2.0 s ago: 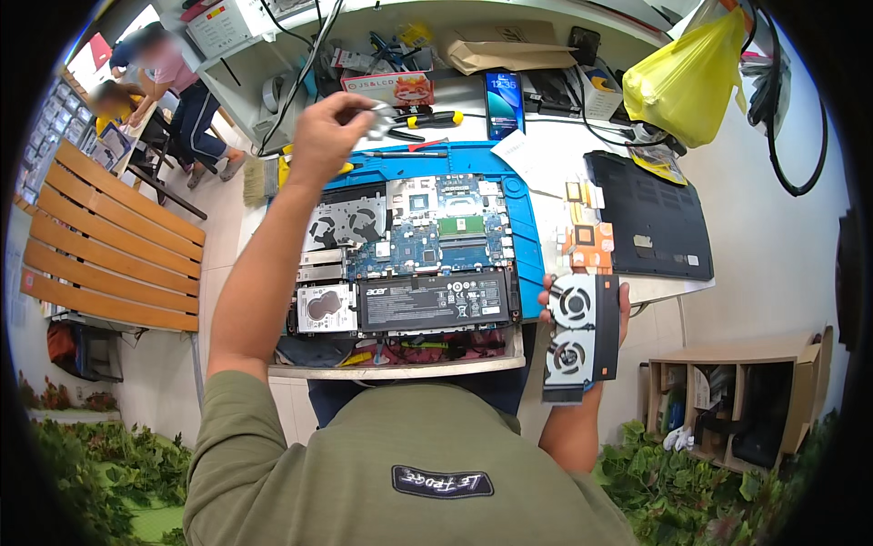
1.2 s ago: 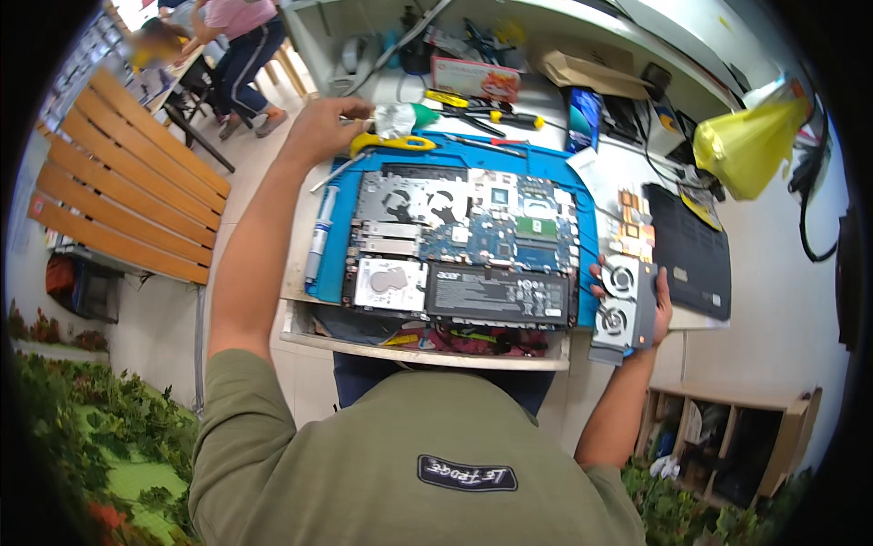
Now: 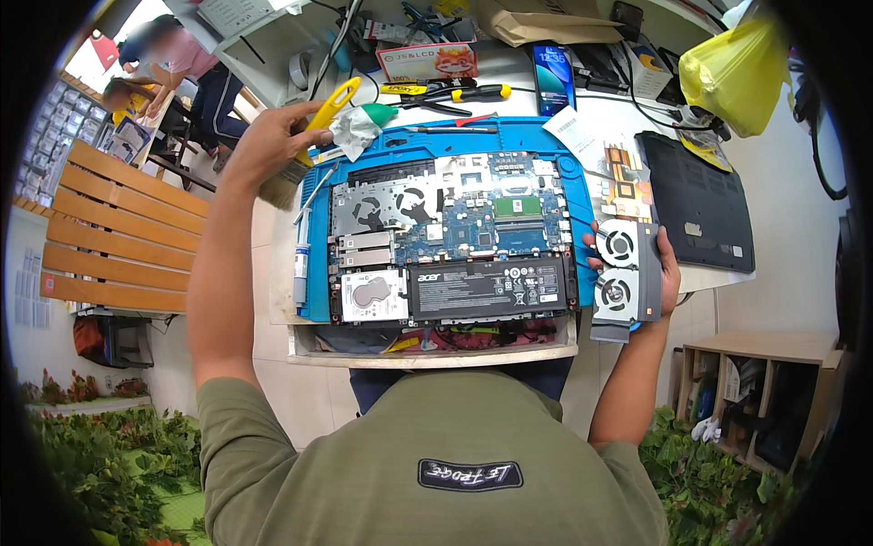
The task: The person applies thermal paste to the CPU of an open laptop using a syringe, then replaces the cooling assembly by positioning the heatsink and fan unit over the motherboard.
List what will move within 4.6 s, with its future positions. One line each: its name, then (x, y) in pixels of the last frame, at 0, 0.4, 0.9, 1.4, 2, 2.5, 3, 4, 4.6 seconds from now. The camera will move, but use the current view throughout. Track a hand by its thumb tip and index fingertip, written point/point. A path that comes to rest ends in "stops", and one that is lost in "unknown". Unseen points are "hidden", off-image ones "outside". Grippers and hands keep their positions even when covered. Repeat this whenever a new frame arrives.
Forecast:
yellow-handled paintbrush: (308, 142) (353, 156) stops
green rubber air blower: (378, 115) (383, 112) (377, 64) (343, 135) (418, 212) (425, 213) (439, 234) (495, 334) (513, 336)
left hand: (328, 136)/(325, 110) (383, 103)/(380, 92) (387, 76)/(382, 44) (305, 89)/(328, 98) (389, 159)/(395, 184) (402, 153)/(396, 185) (420, 196)/(419, 211) (517, 324)/(506, 319) (525, 331)/(518, 327)

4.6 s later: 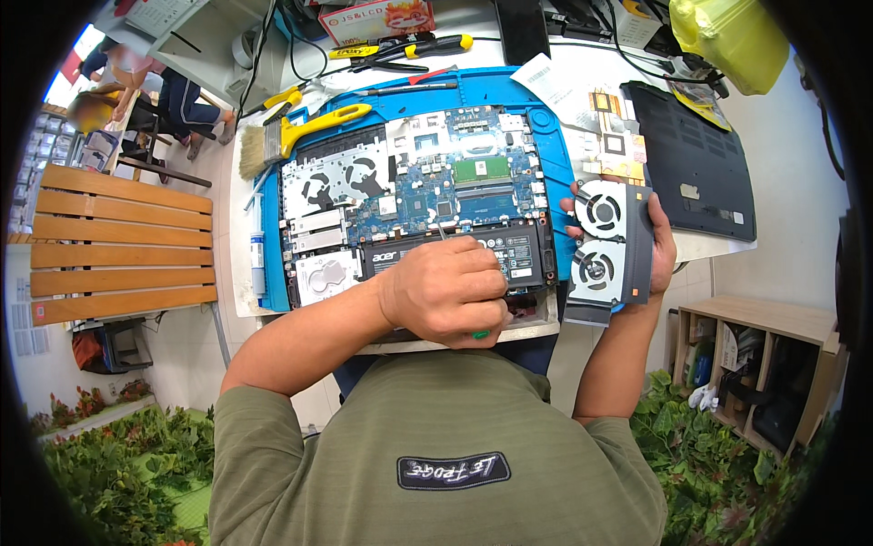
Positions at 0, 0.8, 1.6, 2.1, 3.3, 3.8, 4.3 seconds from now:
green rubber air blower: (475, 325) (469, 326) (463, 277) (462, 285) (448, 255) (446, 208) (306, 114)
left hand: (496, 311)/(486, 309) (494, 306)/(483, 307) (482, 264)/(472, 261) (476, 279)/(465, 268) (471, 239)/(467, 235) (462, 198)/(448, 195) (320, 90)/(319, 95)

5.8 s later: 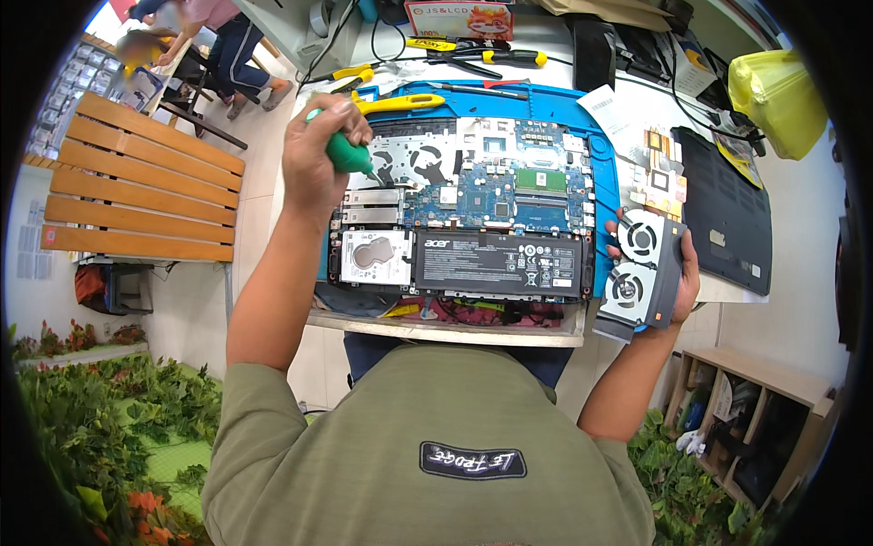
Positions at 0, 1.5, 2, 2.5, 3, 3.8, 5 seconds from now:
dual-fan copper heatsink assembly: (651, 235) (649, 239) (639, 240) (643, 254) (631, 263) (655, 250) (632, 204)
green rubber air blower: (346, 152) (509, 176) (659, 185) (691, 143) (665, 93) (375, 69) (363, 76)
left hand: (346, 101)/(342, 122) (531, 147)/(511, 165) (684, 145)/(667, 161) (718, 96)/(680, 114) (702, 87)/(664, 85) (391, 78)/(387, 50) (409, 228)/(411, 195)
right hand: (687, 232)/(642, 201) (686, 228)/(636, 200) (682, 229)/(637, 198) (685, 252)/(640, 210) (676, 257)/(630, 214) (693, 244)/(664, 224) (677, 199)/(645, 204)

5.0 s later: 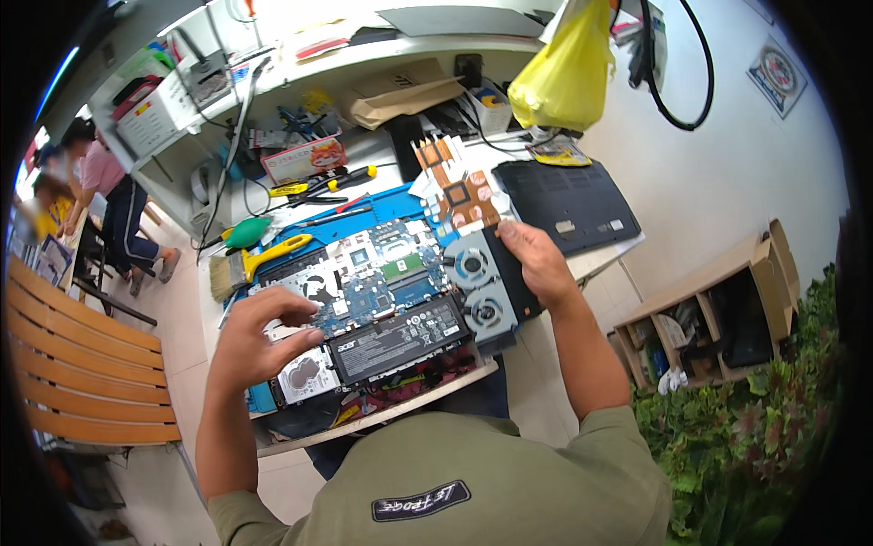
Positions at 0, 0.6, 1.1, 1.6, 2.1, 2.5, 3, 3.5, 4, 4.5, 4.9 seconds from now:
dual-fan copper heatsink assembly: (475, 247) (410, 262) (429, 175) (396, 218) (439, 121) (423, 81) (431, 85) hidden hidden hidden hidden
thermal paste syringe: (238, 356) (238, 356) (238, 356) (238, 356) (238, 356) (238, 356) (238, 356) (238, 356) (238, 356) (238, 355) (199, 364)
left hand: (322, 337)/(314, 313) (402, 315)/(403, 298) (411, 200)/(420, 190) (369, 224)/(383, 209) (429, 122)/(429, 121) (415, 79)/(411, 76) (414, 82)/(414, 78) (486, 170)/(494, 143) (469, 329)/(470, 234) (244, 351)/(225, 338) (201, 369)/(181, 333)
right hand: (504, 223)/(485, 241) (445, 242)/(413, 255) (520, 247)/(482, 242) (493, 283)/(484, 282) (493, 275)/(486, 272) (478, 358)/(467, 353) (401, 360)/(403, 347) (487, 235)/(504, 175) (471, 357)/(448, 237) (435, 344)/(427, 325) (361, 414)/(347, 404)

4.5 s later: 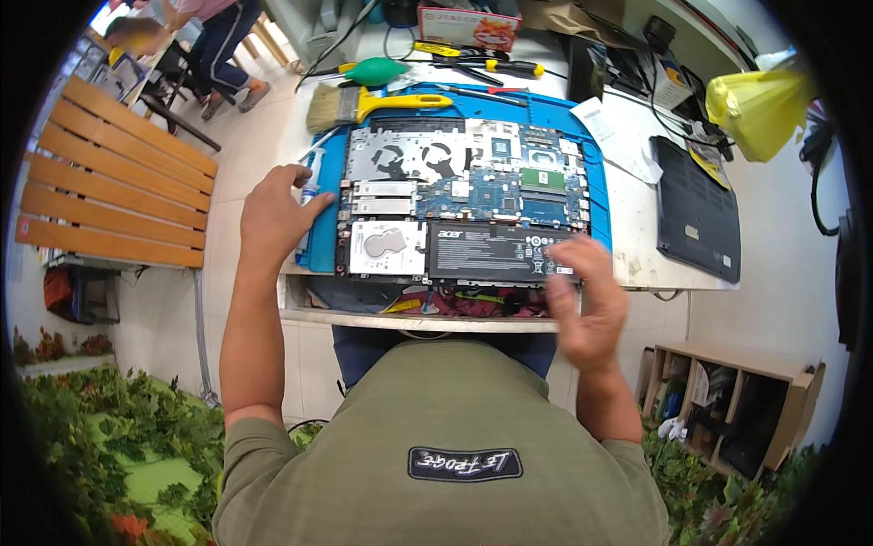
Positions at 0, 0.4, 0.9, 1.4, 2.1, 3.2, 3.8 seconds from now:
thermal paste syringe: (308, 198) (259, 195) (348, 247) (382, 209) (433, 157) (394, 85) (579, 211)
small blue syringe cap: hidden (286, 270) hidden hidden (473, 223) (564, 246) (565, 284)
left hand: (317, 196)/(300, 175) (259, 200)/(250, 155) (313, 231)/(367, 264) (327, 148)/(385, 184) (373, 80)/(422, 115) (354, 23)/(414, 45) (403, 81)/(415, 69)
right hand: (556, 279)/(559, 254) (443, 321)/(429, 301) (413, 313)/(395, 331) (448, 276)/(448, 259) (468, 238)/(466, 223) (571, 250)/(564, 244) (564, 290)/(558, 278)

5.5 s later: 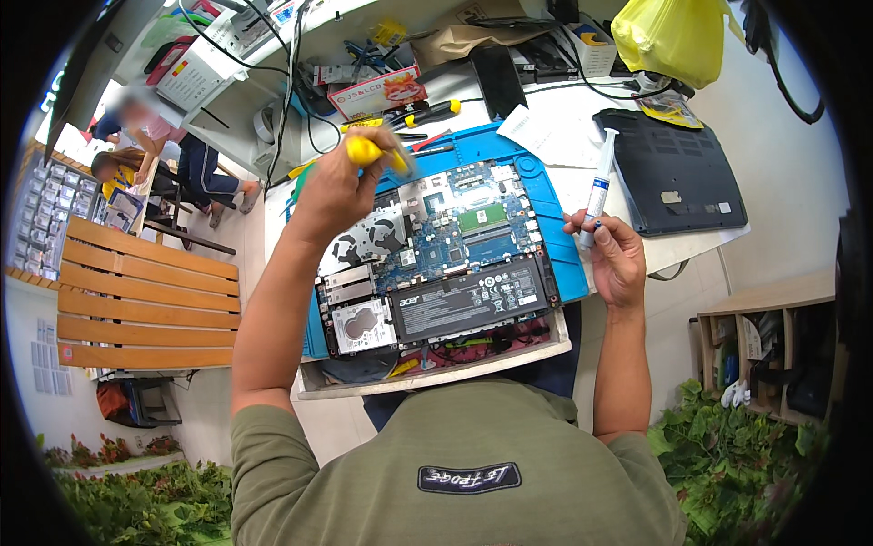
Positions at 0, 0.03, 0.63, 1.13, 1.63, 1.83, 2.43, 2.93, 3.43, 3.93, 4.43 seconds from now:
yellow-handled paintbrush: (377, 149) (366, 136) (362, 138) (269, 293) (288, 292) stops
thermal paste syringe: (600, 187) (601, 187) (600, 187) (586, 196) (452, 194) (420, 188) (397, 155) (402, 164) stops
small blue syringe cap: (597, 227) (598, 227) (599, 225) (595, 233) (478, 228) (455, 248) (587, 215) stops
left hand: (385, 156)/(384, 143) (380, 149)/(378, 137) (388, 147)/(379, 136) (285, 267)/(282, 261) (394, 184)/(409, 162) (411, 171)/(432, 155) (349, 105)/(395, 147) (362, 115)/(403, 157) stops
right hand: (601, 233)/(587, 226) (600, 233)/(587, 226) (601, 231)/(587, 225) (603, 237)/(587, 239) (493, 228)/(471, 238) (460, 252)/(450, 257) (591, 219)/(580, 215) stops

